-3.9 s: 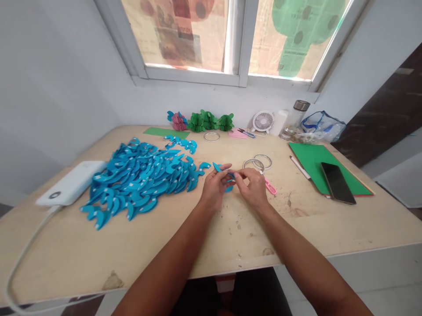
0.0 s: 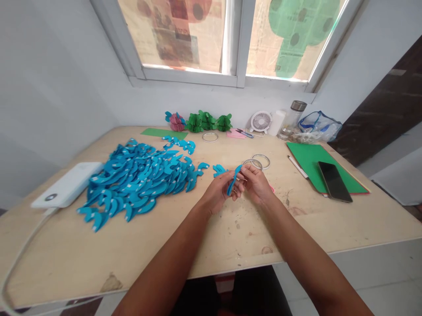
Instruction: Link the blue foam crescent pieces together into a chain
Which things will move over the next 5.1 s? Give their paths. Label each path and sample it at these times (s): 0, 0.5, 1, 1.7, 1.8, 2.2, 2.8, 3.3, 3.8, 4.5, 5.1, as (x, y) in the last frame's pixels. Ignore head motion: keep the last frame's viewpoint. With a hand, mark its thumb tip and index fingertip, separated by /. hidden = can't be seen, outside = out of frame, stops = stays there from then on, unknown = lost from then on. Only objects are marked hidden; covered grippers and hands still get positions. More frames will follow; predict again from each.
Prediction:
left hand: (235, 173)/(243, 180) (241, 177)/(241, 185) (241, 178)/(241, 185) (234, 178)/(240, 180) (234, 178)/(240, 179) (239, 176)/(239, 183) (242, 189)/(241, 188) (237, 182)/(234, 182) stops
right hand: (242, 169)/(243, 172) (240, 169)/(241, 173) (241, 169)/(240, 173) (240, 171)/(240, 173) (240, 171)/(239, 173) (240, 171)/(240, 175) (240, 174)/(242, 178) (266, 161)/(263, 160) (266, 172)/(261, 172) (265, 176)/(261, 175) (264, 176)/(261, 175)

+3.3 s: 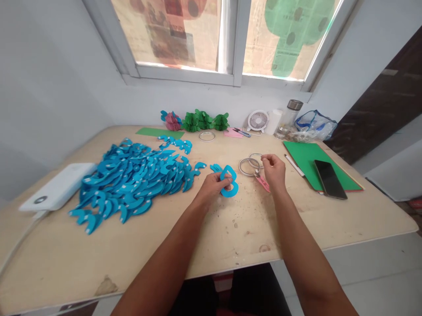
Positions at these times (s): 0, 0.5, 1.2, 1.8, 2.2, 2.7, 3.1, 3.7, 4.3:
right hand: (263, 160)/(260, 159) (263, 171)/(259, 171) (262, 175)/(259, 174) (261, 175)/(258, 174) (261, 175)/(258, 174) (261, 174)/(258, 173) (260, 174)/(258, 174) (259, 174)/(258, 175) (252, 171)/(254, 174)

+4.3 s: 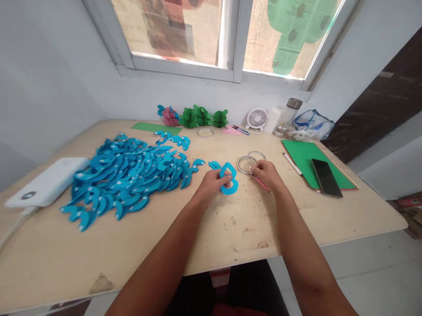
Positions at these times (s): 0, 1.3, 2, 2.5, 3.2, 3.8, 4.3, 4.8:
left hand: (233, 178)/(231, 178) (231, 178)/(231, 178) (230, 176)/(230, 176) (230, 174)/(229, 175) (231, 176)/(228, 175) (232, 176)/(226, 171) stops
right hand: (251, 169)/(253, 172) (233, 173)/(236, 175) stops

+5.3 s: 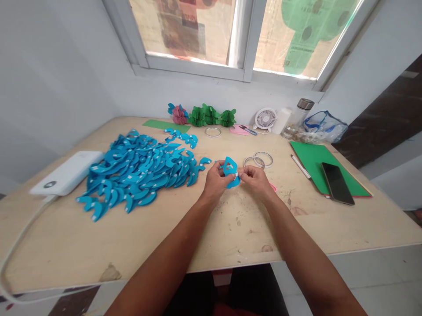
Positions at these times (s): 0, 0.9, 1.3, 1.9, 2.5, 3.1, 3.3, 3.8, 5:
linked blue foam crescents: (232, 173) (232, 173) (232, 172) (230, 172) (232, 172) (234, 170) (229, 172) (237, 178) (238, 183)
left hand: (238, 176)/(231, 166) (236, 176)/(228, 167) (235, 176)/(228, 167) (234, 174)/(226, 165) (236, 176)/(228, 167) (233, 177)/(229, 168) (230, 174)/(224, 166) (241, 182)/(236, 172) (238, 174)/(237, 173)

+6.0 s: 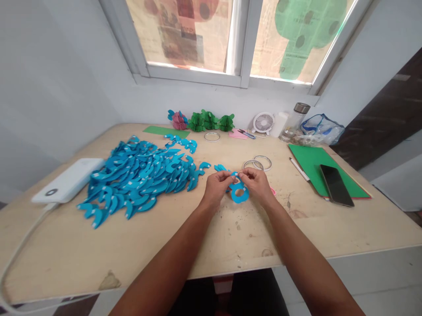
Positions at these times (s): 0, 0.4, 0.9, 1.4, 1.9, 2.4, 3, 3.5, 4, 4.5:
left hand: (237, 178)/(237, 178) (235, 178)/(235, 179) (233, 179)/(234, 181) (233, 178)/(233, 179) (238, 180)/(237, 181) (239, 179)/(238, 181) (235, 173)/(237, 181) (238, 177)/(237, 180) (241, 178)/(240, 180) (244, 185)/(242, 189)

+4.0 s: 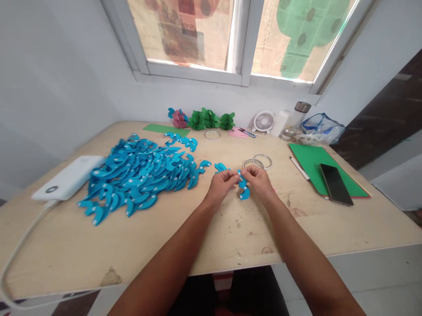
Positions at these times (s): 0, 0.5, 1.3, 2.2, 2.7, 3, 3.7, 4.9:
linked blue foam crescents: (243, 185) (243, 184) (224, 172) (228, 175) stops
pink utility knife: (273, 189) (273, 189) (273, 189) (273, 189) (267, 187) (264, 186) (259, 184) (261, 184)
left hand: (241, 177)/(240, 178) (244, 183)/(243, 187) (225, 173)/(224, 170) (228, 184)/(227, 183) (229, 184)/(228, 182) (228, 184)/(228, 182) (232, 181)/(232, 177) (254, 196)/(259, 186)
right hand: (241, 172)/(242, 175) (242, 170)/(242, 173) (252, 164)/(249, 164) (266, 171)/(262, 169) (263, 174)/(257, 172) (264, 174)/(260, 174) (260, 172)/(260, 170) (255, 165)/(254, 166)

